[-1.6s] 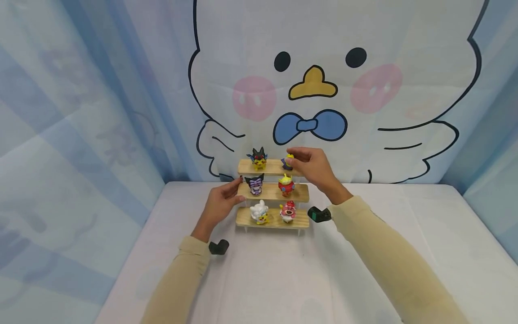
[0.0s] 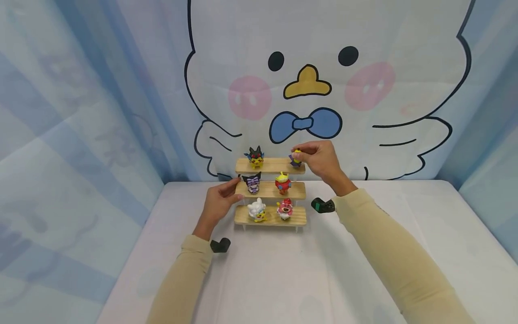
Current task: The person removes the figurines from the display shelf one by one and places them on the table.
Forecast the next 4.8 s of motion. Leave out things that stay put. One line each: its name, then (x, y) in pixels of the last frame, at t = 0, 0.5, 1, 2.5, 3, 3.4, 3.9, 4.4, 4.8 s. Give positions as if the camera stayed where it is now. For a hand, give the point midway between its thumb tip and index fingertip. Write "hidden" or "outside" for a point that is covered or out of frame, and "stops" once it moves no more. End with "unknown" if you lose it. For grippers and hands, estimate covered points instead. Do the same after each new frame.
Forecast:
small yellow-green and purple figurine: (295, 159) (304, 159) (313, 159) (336, 164) (340, 165) (344, 167) (347, 168) (350, 170) (353, 172)
right hand: (294, 153) (302, 152) (311, 153) (334, 157) (338, 159) (342, 161) (345, 162) (349, 164) (351, 166)

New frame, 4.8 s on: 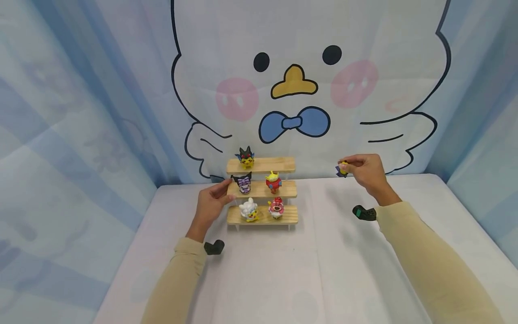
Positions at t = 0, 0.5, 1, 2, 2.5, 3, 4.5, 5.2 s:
small yellow-green and purple figurine: (342, 169) (345, 172) (349, 174) (353, 178) (353, 181) (353, 184) (356, 186) (356, 188)
right hand: (340, 163) (342, 166) (347, 168) (351, 172) (351, 176) (351, 179) (354, 181) (356, 183)

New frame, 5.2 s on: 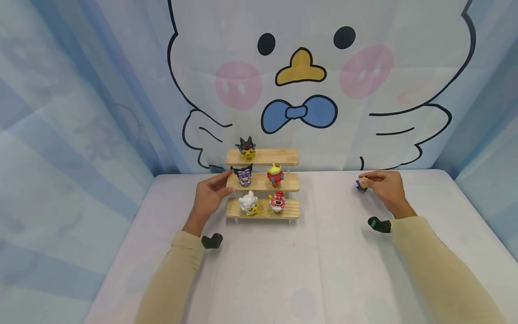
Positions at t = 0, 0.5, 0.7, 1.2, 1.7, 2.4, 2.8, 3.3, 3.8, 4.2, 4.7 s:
right hand: (361, 178) (360, 179) (360, 179) (361, 180) (360, 182) (363, 179) (360, 171) (347, 163) (336, 159) (327, 157) (320, 156)

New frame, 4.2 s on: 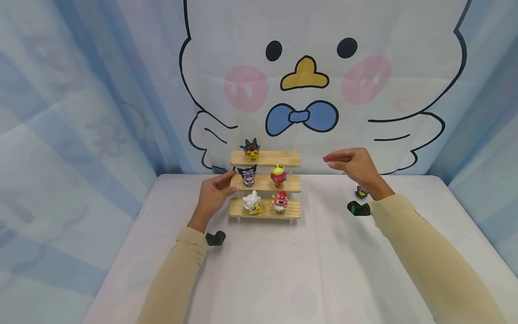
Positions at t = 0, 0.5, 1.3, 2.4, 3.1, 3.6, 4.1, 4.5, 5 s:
right hand: (328, 160) (321, 158) (309, 155) (296, 150) (285, 147) (278, 146) (270, 145) (261, 145) (253, 144)

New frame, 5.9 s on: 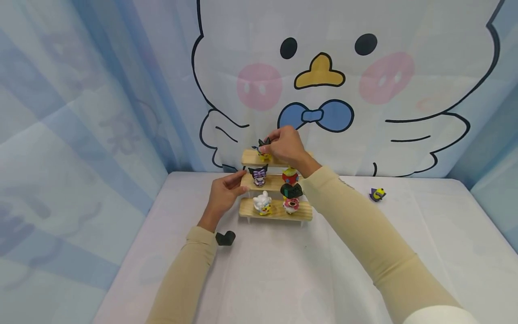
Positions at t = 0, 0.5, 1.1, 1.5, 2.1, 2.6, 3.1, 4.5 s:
yellow Pikachu figurine with dark pointed hat: (264, 150) (269, 150) (276, 149) (281, 149) (288, 149) (294, 149) (300, 148) (310, 149)
right hand: (263, 147) (267, 145) (275, 145) (280, 145) (286, 144) (293, 143) (299, 142) (310, 143)

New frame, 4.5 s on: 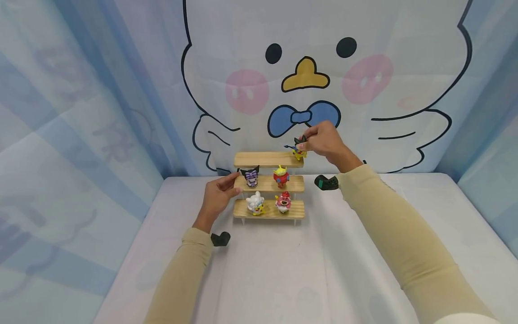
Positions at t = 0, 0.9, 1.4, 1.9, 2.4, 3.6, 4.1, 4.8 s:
yellow Pikachu figurine with dark pointed hat: (299, 149) (307, 151) (311, 151) (315, 152) (320, 153) (331, 157) (336, 159) (342, 162)
right hand: (299, 144) (308, 146) (311, 147) (316, 147) (320, 149) (331, 152) (335, 153) (341, 157)

